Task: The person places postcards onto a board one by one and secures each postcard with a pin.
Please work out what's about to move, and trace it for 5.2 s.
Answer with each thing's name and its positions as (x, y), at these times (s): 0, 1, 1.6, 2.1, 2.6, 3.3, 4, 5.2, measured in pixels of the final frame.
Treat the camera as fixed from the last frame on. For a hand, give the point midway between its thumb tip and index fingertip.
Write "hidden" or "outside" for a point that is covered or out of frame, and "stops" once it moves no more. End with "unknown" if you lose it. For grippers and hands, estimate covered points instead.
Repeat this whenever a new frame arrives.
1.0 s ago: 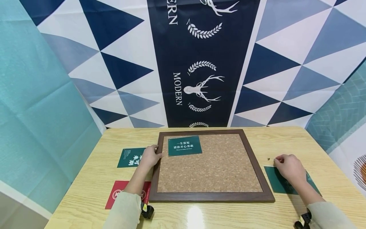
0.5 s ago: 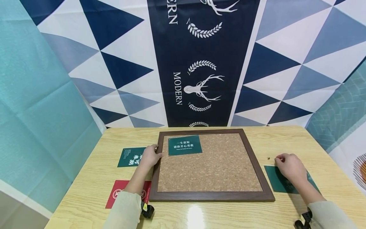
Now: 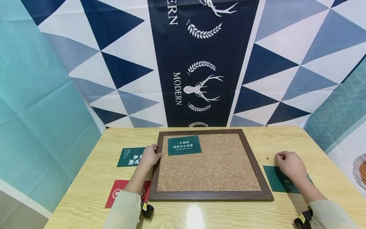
small metal push pin: (276, 157) (264, 148) (254, 145) (247, 142) (239, 141) (230, 142) (221, 143) (210, 145)
left hand: (166, 148) (166, 149) (166, 149) (167, 146) (169, 144) (173, 143) (177, 143) (182, 145)
right hand: (283, 157) (272, 148) (263, 144) (255, 142) (247, 141) (238, 142) (228, 143) (218, 145)

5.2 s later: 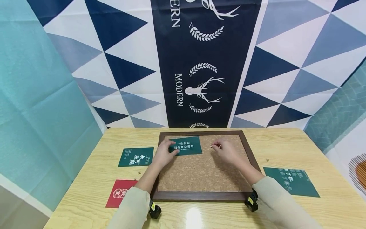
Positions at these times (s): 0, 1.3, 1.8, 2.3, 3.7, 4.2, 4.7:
small metal push pin: (211, 146) (205, 150) (203, 153) (202, 153) stops
left hand: (183, 146) (188, 149) (189, 150) stops
right hand: (219, 147) (212, 150) (210, 152) stops

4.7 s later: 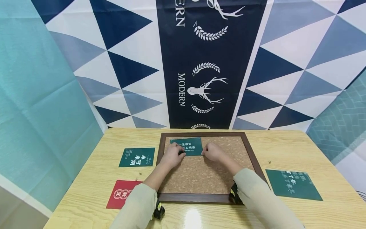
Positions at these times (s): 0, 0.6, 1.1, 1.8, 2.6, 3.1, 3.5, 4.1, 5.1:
left hand: (191, 153) (191, 152) (191, 152) (191, 153) (191, 153) (191, 153) (191, 152) (191, 153) (182, 147)
right hand: (210, 154) (211, 153) (212, 152) (211, 155) (211, 153) (211, 154) (211, 154) (211, 154) (219, 147)

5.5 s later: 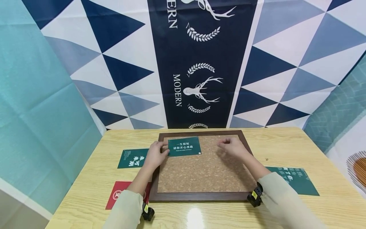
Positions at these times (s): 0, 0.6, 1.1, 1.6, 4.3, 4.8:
right hand: (225, 144) (241, 143) (255, 143) (270, 147) unknown

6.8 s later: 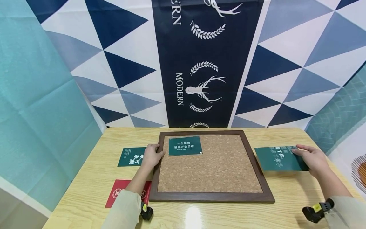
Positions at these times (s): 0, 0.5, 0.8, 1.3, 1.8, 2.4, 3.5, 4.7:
green postcard with faded white lettering: (282, 158) (273, 154) (269, 152) (264, 149) (258, 148) (250, 146) (239, 144) (230, 144)
right hand: (300, 146) (290, 141) (287, 140) (282, 137) unknown

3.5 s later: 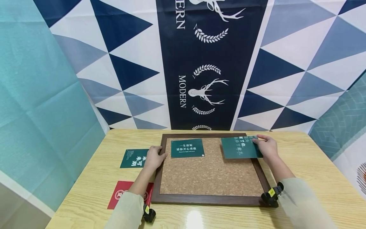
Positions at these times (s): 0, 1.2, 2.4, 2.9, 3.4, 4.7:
green postcard with faded white lettering: (242, 147) (233, 146) (228, 147) (225, 148) stops
right hand: (262, 137) (253, 136) (247, 136) (244, 138) (243, 139) (242, 142)

